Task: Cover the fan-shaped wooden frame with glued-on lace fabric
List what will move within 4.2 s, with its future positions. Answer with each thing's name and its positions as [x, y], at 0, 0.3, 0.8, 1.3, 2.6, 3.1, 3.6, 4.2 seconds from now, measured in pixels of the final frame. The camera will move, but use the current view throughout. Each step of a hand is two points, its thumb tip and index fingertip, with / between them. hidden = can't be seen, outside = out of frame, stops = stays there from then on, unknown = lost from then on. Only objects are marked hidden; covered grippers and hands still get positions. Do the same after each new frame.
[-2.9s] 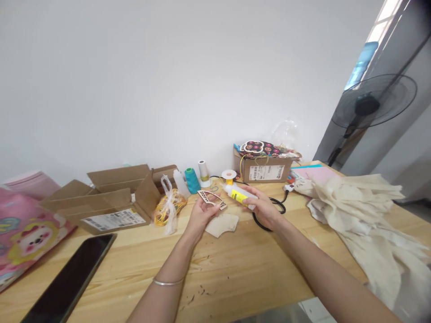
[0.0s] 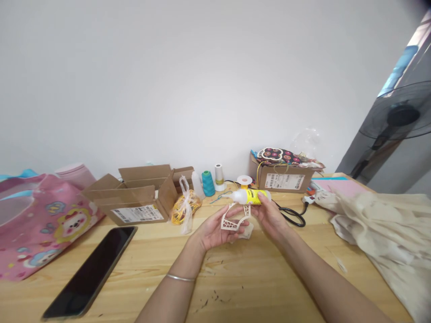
fan-shaped wooden frame: [234, 218] [230, 210] [233, 211] [233, 209] [225, 202] [222, 198] [220, 197] [211, 195]
glue bottle with yellow label: [250, 196] [265, 190] [267, 189] [274, 188] [264, 203] stops
left hand: [228, 206]/[245, 207] [223, 202]/[239, 203] [225, 200]/[242, 207] [226, 201]/[242, 207] [217, 197]/[232, 197] [213, 196]/[230, 195] [211, 195]/[228, 195] [201, 193]/[219, 190]
right hand: [259, 192]/[254, 191] [272, 185]/[268, 187] [267, 187]/[264, 187] [270, 187]/[269, 183] [234, 239]/[237, 256] unknown

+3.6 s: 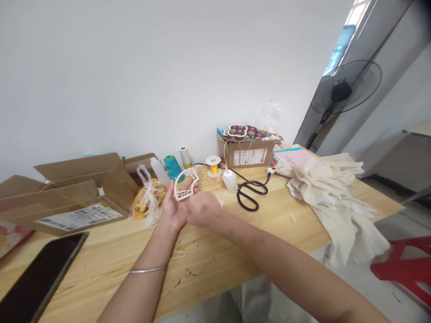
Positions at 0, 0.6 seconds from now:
fan-shaped wooden frame: [185, 183] [174, 182]
left hand: [175, 182]/[194, 179] [161, 182]/[182, 175]
right hand: [187, 211]/[188, 209] [192, 220]/[191, 221]

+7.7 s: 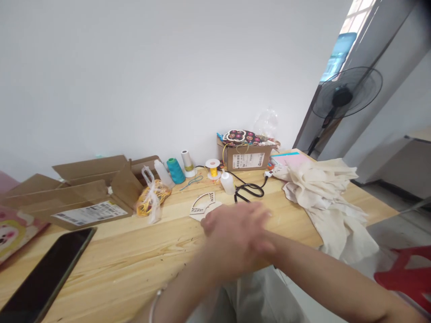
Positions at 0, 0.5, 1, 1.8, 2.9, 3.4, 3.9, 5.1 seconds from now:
fan-shaped wooden frame: [203, 203] [203, 203] [203, 203] [203, 203] [203, 203] [204, 200] [206, 192] [208, 205]
left hand: [260, 238]/[263, 217] outside unknown

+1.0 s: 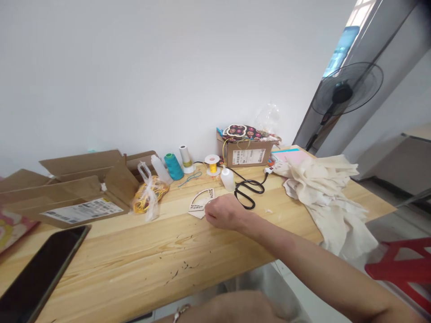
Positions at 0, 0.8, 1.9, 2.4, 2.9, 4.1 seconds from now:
fan-shaped wooden frame: [201, 200] [201, 200] [201, 200] [204, 197] [206, 189] [208, 203]
right hand: [209, 213]/[211, 216] [207, 215]/[208, 221] [264, 194]/[266, 196] [224, 185]/[227, 176] [225, 180]/[230, 176] [220, 191]/[221, 183]

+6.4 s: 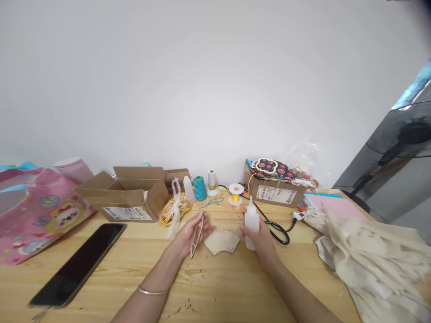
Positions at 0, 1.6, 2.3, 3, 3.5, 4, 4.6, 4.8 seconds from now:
fan-shaped wooden frame: [197, 235] [209, 238] [209, 238] [208, 235] [208, 234] [209, 230] [210, 228] [209, 226]
glue bottle with yellow label: [252, 225] [246, 255] stops
large black scissors: [273, 229] [273, 229] [261, 230] [268, 237] [261, 233] [273, 227] [277, 226] [277, 226]
right hand: [241, 225]/[246, 219] [233, 201]/[238, 204] [280, 225]/[274, 228] [239, 208]/[240, 206] [270, 233]/[269, 229] [278, 224]/[275, 221] [261, 243]/[249, 227] [257, 257]/[245, 229]

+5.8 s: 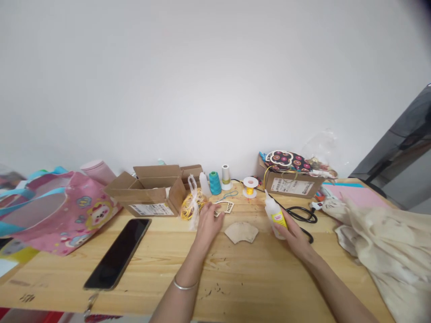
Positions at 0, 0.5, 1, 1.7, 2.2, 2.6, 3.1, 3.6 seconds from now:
fan-shaped wooden frame: [224, 208] [220, 207] [220, 207] [224, 206] [230, 217] stops
glue bottle with yellow label: [275, 216] [276, 218] [282, 206] [271, 213] [273, 216] [273, 215] [276, 214] [279, 214]
left hand: [224, 213]/[222, 207] [236, 221]/[235, 213] [241, 245]/[236, 223] [226, 217]/[222, 203] [222, 213]/[217, 200] [219, 206]/[220, 208] [215, 211]/[217, 215] outside
right hand: [275, 222]/[271, 208] [276, 224]/[279, 211] [290, 199]/[284, 201] [276, 204]/[273, 205] [277, 206]/[273, 205] [276, 206]/[272, 206] [280, 205]/[277, 205] [283, 204]/[279, 204]

